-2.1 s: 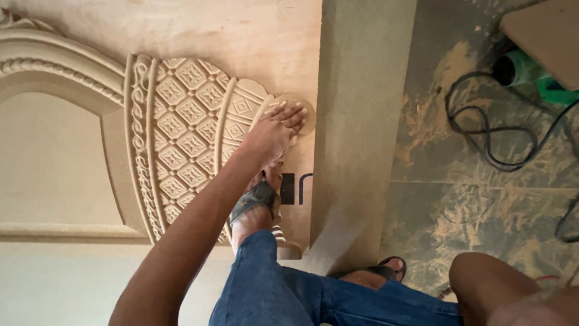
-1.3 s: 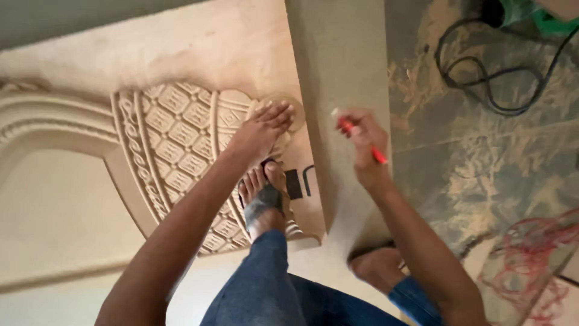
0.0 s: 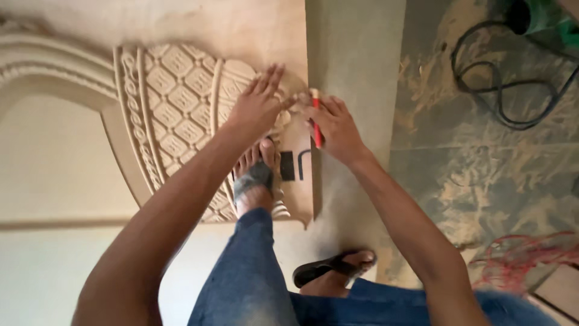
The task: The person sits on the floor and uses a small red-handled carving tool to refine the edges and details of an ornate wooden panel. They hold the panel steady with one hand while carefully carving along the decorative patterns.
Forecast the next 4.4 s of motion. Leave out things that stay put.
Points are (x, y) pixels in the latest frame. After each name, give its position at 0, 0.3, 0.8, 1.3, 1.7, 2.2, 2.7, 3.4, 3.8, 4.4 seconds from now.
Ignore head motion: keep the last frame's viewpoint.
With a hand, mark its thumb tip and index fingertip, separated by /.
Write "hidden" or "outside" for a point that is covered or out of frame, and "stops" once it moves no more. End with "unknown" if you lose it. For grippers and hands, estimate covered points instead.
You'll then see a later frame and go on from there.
red pencil-like tool: (317, 121) (310, 119) (305, 112) (304, 101) (304, 110) (306, 105) (302, 115) (308, 216) (306, 222) (311, 220)
left hand: (268, 110)/(297, 95) (277, 116)/(296, 90) (139, 235)/(141, 198) (209, 160)/(190, 132) (300, 217)/(261, 191) (298, 221)/(266, 196) (302, 226)/(267, 202) (298, 224)/(262, 197) stops
right hand: (310, 118)/(307, 107) (305, 126)/(304, 110) (298, 115)/(297, 91) (295, 109)/(298, 91) (295, 116)/(297, 94) (304, 111)/(302, 84) (296, 114)/(296, 100) (303, 221)/(301, 216) (305, 224)/(292, 217) (308, 225)/(294, 217)

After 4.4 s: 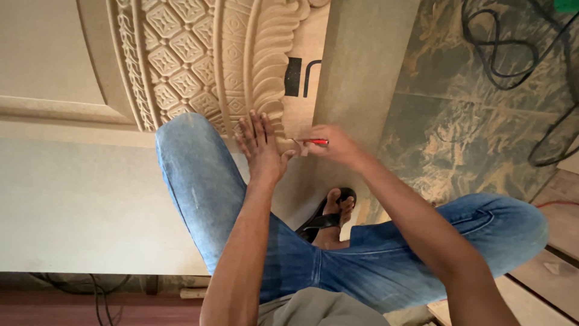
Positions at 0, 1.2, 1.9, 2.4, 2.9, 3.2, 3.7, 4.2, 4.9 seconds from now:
red pencil-like tool: (312, 141) (317, 150) (324, 157) (319, 165) (318, 161) (314, 174) (313, 178) (315, 176) (307, 143)
right hand: (308, 147)/(295, 138) (313, 154)/(305, 143) (318, 157)/(314, 145) (314, 163)/(311, 150) (313, 160)/(312, 149) (310, 170)/(311, 160) (309, 174)/(311, 164) (312, 174)/(312, 162) (302, 143)/(296, 137)

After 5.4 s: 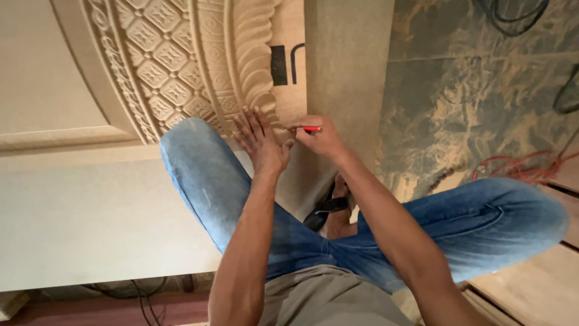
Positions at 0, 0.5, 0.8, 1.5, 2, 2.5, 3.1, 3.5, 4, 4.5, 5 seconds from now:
red pencil-like tool: (305, 129) (321, 137) (315, 144) (313, 154) (312, 160) (314, 152) (323, 136) (312, 125) (304, 126) (305, 127) (317, 131)
right hand: (299, 131)/(291, 125) (315, 137)/(308, 128) (309, 141)/(305, 132) (308, 152)/(306, 142) (307, 153)/(307, 145) (310, 150)/(307, 141) (315, 136)/(309, 133) (305, 128)/(300, 125) (298, 127)/(291, 124) (300, 131)/(293, 127) (309, 133)/(303, 129)

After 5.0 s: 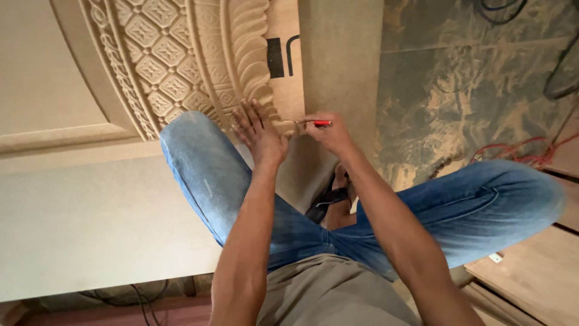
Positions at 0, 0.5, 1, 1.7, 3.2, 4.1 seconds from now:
red pencil-like tool: (315, 122) (314, 145) (308, 150) (316, 123) (309, 120) (322, 138)
right hand: (307, 125)/(302, 121) (307, 141)/(305, 132) (303, 148)/(305, 138) (309, 126)/(305, 122) (300, 123)/(294, 119) (315, 130)/(314, 126)

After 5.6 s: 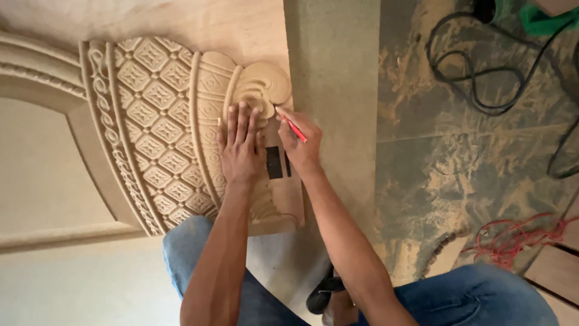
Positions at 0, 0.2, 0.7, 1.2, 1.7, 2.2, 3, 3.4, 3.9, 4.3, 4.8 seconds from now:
red pencil-like tool: (291, 125) (290, 131) (278, 141) (276, 140) (287, 136) (284, 138) (281, 146) (286, 138) (283, 144) (282, 150) (285, 152)
right hand: (283, 121)/(280, 107) (282, 124)/(280, 112) (272, 133)/(276, 122) (270, 133)/(274, 124) (276, 131)/(274, 121) (276, 134)/(276, 126) (271, 137)/(274, 133) (274, 137)/(272, 130) (274, 140)/(274, 133) (273, 142)/(274, 139) (276, 148)/(274, 141)

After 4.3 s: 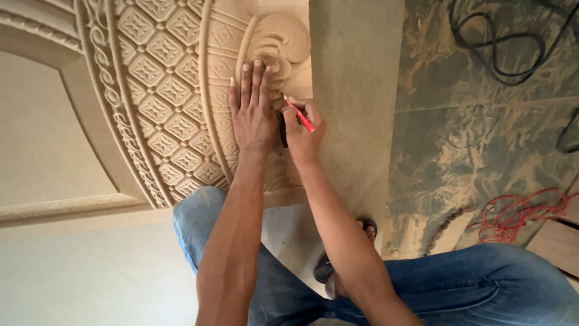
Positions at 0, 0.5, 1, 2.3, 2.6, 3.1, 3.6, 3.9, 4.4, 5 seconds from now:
red pencil-like tool: (299, 114) (303, 117) (295, 129) (305, 117) (303, 120) (309, 126) (306, 124) (302, 123) (305, 131) (302, 142)
left hand: (273, 98)/(266, 66) (269, 100)/(267, 67) (269, 103)/(265, 68) (265, 105)/(265, 70) (263, 101)/(265, 68) (261, 103)/(263, 67) (269, 116)/(259, 86) stops
right hand: (290, 106)/(292, 102) (293, 112)/(291, 105) (287, 117)/(290, 113) (294, 116)/(289, 108) (294, 121)/(288, 111) (299, 125)/(293, 115) (300, 124)/(292, 114) (295, 125)/(288, 113) (296, 128)/(291, 118) (293, 135)/(293, 126)

